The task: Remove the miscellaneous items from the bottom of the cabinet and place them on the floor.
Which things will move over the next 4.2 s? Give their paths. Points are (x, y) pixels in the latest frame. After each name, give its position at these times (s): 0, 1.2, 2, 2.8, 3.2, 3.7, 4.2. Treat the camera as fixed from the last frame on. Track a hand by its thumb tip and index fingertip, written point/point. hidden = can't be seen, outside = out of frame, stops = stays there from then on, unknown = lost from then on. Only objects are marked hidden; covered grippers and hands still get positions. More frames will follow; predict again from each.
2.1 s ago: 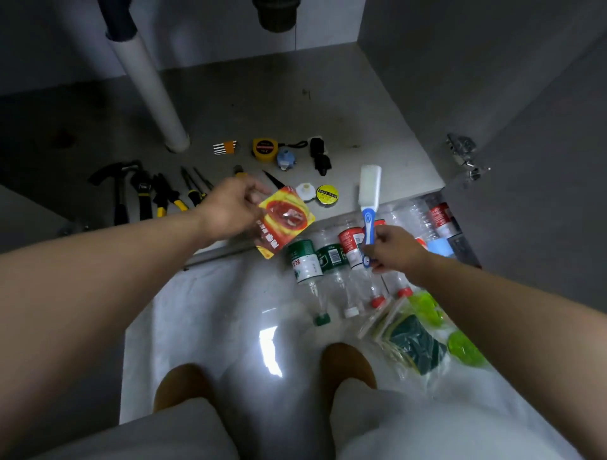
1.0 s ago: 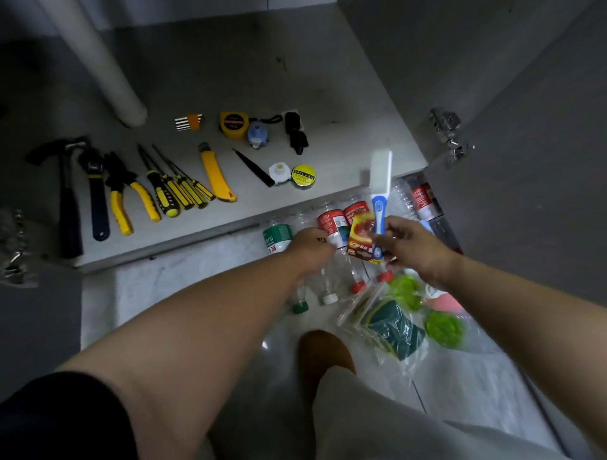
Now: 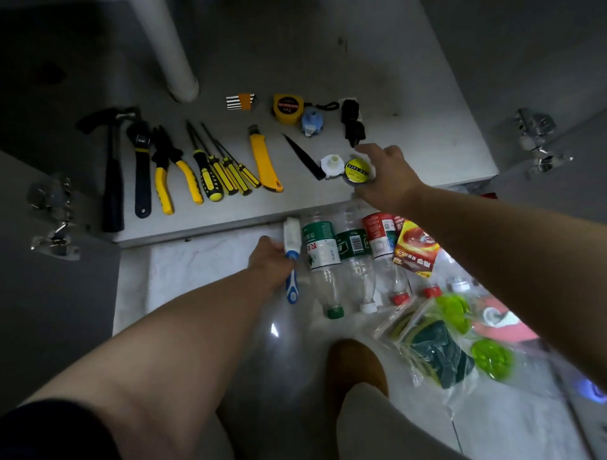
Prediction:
yellow-labelled tape roll: (358, 171) (268, 240) stops
small black strap bundle: (352, 121) (350, 119) (291, 263) (266, 261) stops
small white round cap: (332, 165) (332, 165) (332, 165) (332, 161) (300, 176) (254, 170) (300, 200)
small blue round cap: (311, 121) (311, 121) (311, 121) (311, 121) (311, 121) (308, 125) (348, 196)
left hand: (293, 263)/(285, 252) (264, 245)/(262, 236) (281, 246)/(284, 251) (275, 238)/(271, 233) (313, 192)/(304, 147) (269, 182)/(262, 159) (314, 222)/(316, 199)
right hand: (356, 188)/(360, 146) (347, 165)/(343, 128) (301, 275)/(302, 268) (328, 169)/(327, 149) (307, 168)/(307, 169) (317, 136)/(308, 121) (358, 190)/(364, 190)

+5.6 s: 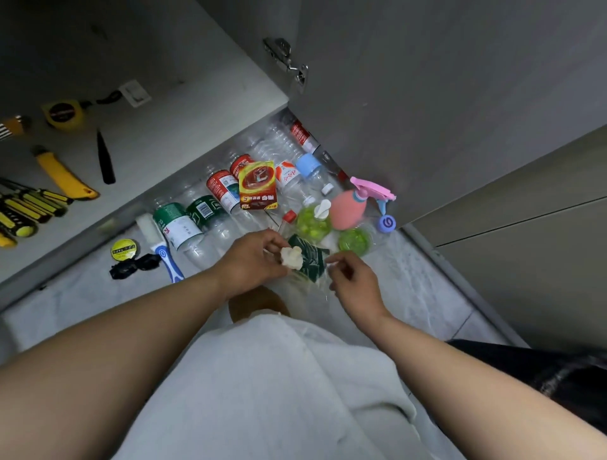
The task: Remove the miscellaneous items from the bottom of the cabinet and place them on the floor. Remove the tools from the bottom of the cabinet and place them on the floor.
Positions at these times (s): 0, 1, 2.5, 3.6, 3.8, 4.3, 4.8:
small white round cap: (291, 257) (374, 275) hidden hidden hidden hidden hidden
yellow tape measure: (64, 115) (64, 115) (64, 115) (77, 117) (93, 148) (136, 284) (135, 279)
hex key set in orange holder: (11, 126) (11, 126) (11, 126) (12, 131) outside (78, 264) (113, 308)
black pointed tweezers: (105, 157) (105, 157) (75, 161) (30, 160) stops
left hand: (290, 273)/(291, 249) (248, 256)/(257, 245) (33, 186)/(40, 163) (3, 135)/(13, 138) outside/(0, 146) (72, 277)/(70, 284) (108, 327)/(116, 320)
right hand: (333, 270)/(328, 265) (379, 273)/(380, 276) (102, 170)/(83, 138) (80, 133)/(62, 89) (91, 166)/(73, 121) (137, 296)/(150, 278) (149, 285)/(151, 263)

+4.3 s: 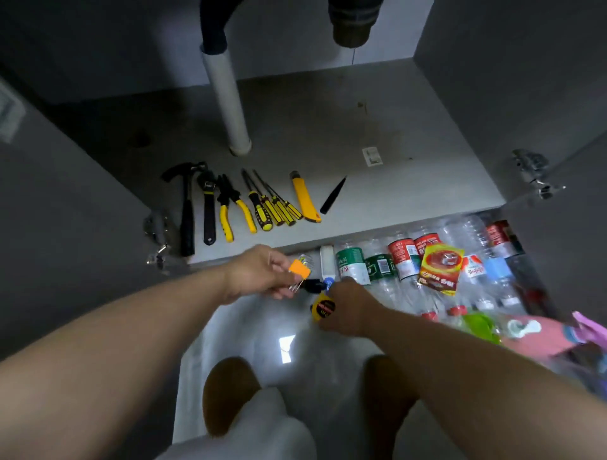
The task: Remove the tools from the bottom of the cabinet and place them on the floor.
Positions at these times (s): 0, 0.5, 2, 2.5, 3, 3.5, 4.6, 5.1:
yellow tape measure: (323, 307) (309, 298) (308, 292) stops
hex key set in orange holder: (299, 270) (278, 311) (311, 326) stops
yellow utility knife: (304, 197) (304, 197) (304, 197) (304, 197) (298, 185) (310, 191) (300, 319) (324, 328)
claw hammer: (187, 209) (187, 209) (187, 209) (187, 209) (186, 186) (191, 190) (239, 315) (268, 307)
left hand: (299, 281)/(291, 284) (273, 326)/(278, 323) (284, 319)/(290, 304) (273, 267)/(280, 272) (216, 218)/(202, 192) (208, 223)/(192, 214) (234, 336)/(235, 342) (278, 324)/(274, 314)
right hand: (319, 318)/(331, 306) (316, 309)/(322, 290) (323, 373)/(305, 332) (319, 297)/(314, 298) (305, 217)/(292, 200) (315, 215)/(324, 193) (297, 335)/(311, 318) (321, 343)/(331, 333)

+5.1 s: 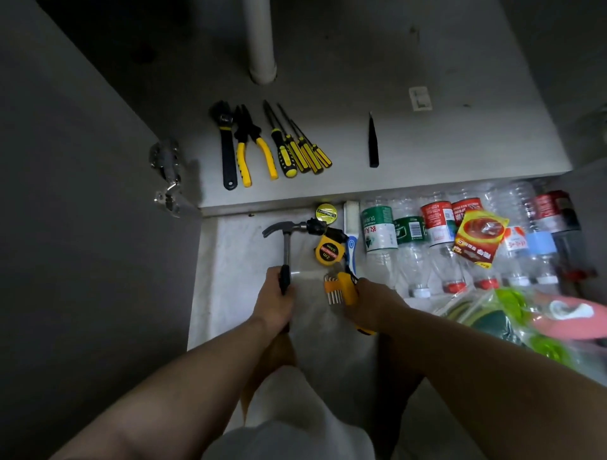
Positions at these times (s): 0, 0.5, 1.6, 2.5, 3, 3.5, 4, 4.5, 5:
yellow utility knife: (349, 291) (366, 293) (352, 278) stops
claw hammer: (285, 263) (294, 273) (283, 265) stops
black-handled adjustable wrench: (227, 145) (227, 145) (226, 132) (251, 230) (262, 265) (252, 250) stops
yellow-handled pliers: (251, 143) (251, 143) (251, 143) (251, 143) (251, 143) (251, 143) (251, 141) (252, 184) (266, 263)
medium yellow striped screwdriver: (308, 152) (308, 152) (308, 152) (308, 152) (308, 152) (308, 152) (301, 141) (319, 181) (311, 277)
small yellow striped screwdriver: (321, 155) (321, 155) (319, 149) (324, 274) (312, 272) (303, 284) stops
left hand: (295, 280)/(290, 270) (299, 294)/(298, 275) (234, 164)/(216, 157) (258, 269)/(253, 268) (262, 298)/(267, 290) (253, 217)/(258, 203) (256, 182)/(258, 165) (238, 218)/(231, 189) (251, 279)/(259, 279)
right hand: (340, 305)/(350, 295) (366, 297)/(376, 294) (329, 175)/(323, 151) (323, 284)/(326, 273) (323, 290)/(323, 276) (321, 215)/(319, 198) (316, 193)/(304, 148) (327, 197)/(332, 178) (308, 289)/(319, 275)

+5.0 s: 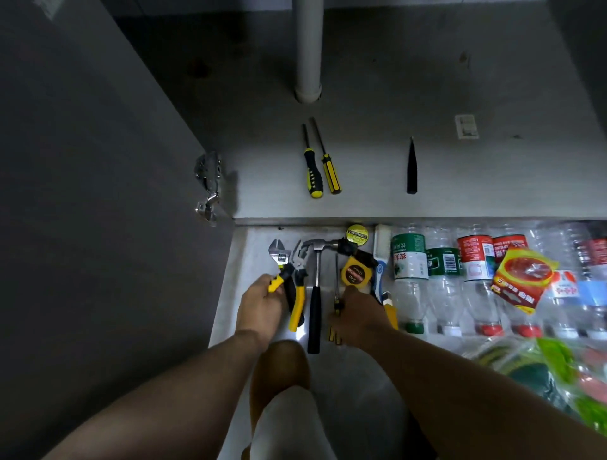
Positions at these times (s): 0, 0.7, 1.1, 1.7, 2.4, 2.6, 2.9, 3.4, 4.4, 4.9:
yellow-handled pliers: (292, 280) (251, 281) (282, 296) stops
screwdriver with thick black and yellow grip: (312, 168) (312, 168) (312, 168) (305, 161) (303, 263) (273, 276) (251, 280) (260, 303) stops
long yellow striped screwdriver: (328, 167) (328, 167) (328, 167) (326, 161) (334, 238) (329, 282) (309, 296) (320, 314) stops
medium yellow striped screwdriver: (338, 302) (328, 309) (328, 322) stops
black pointed tweezers: (412, 167) (412, 167) (412, 167) (412, 167) (412, 167) (412, 167) (412, 167) (412, 167) (415, 271) (373, 335)
left hand: (275, 292)/(283, 294) (266, 302)/(245, 292) (274, 271)/(270, 270) (310, 196)/(314, 173) (300, 286)/(298, 272) (279, 293)/(272, 286) (254, 295)/(246, 292) (276, 282)/(273, 269) (408, 263)/(409, 270) (377, 320)/(374, 318)
right hand: (331, 311)/(343, 297) (331, 313)/(331, 305) (343, 281)/(338, 273) (331, 220)/(329, 171) (328, 254)/(338, 239) (322, 297)/(329, 276) (307, 310)/(314, 288) (326, 281)/(324, 268) (432, 283)/(437, 257) (451, 315)/(447, 305)

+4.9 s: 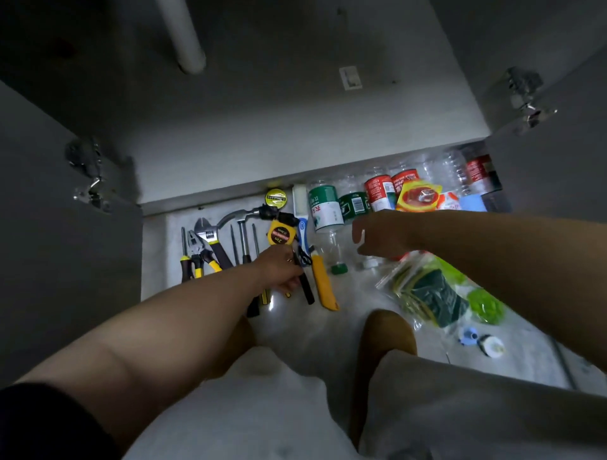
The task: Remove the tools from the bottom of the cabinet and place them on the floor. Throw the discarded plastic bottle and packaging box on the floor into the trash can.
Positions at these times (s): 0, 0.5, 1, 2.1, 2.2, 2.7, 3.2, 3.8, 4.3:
red and yellow packaging card: (419, 197) (419, 197) (418, 204) (290, 177) (285, 178) (381, 166) outside outside outside
plastic bottle with green cap: (329, 225) (329, 225) (329, 225) (327, 221) (324, 219) (401, 219) outside outside outside
left hand: (303, 270)/(300, 269) (318, 233)/(313, 241) (350, 228)/(345, 228) (299, 173)/(298, 169) (291, 176)/(290, 170) (398, 168)/(390, 157) outside outside outside
right hand: (357, 247)/(355, 240) (382, 213)/(383, 212) (414, 231)/(432, 190) (324, 231)/(342, 209) (315, 231)/(338, 212) (393, 235)/(408, 212) outside outside outside

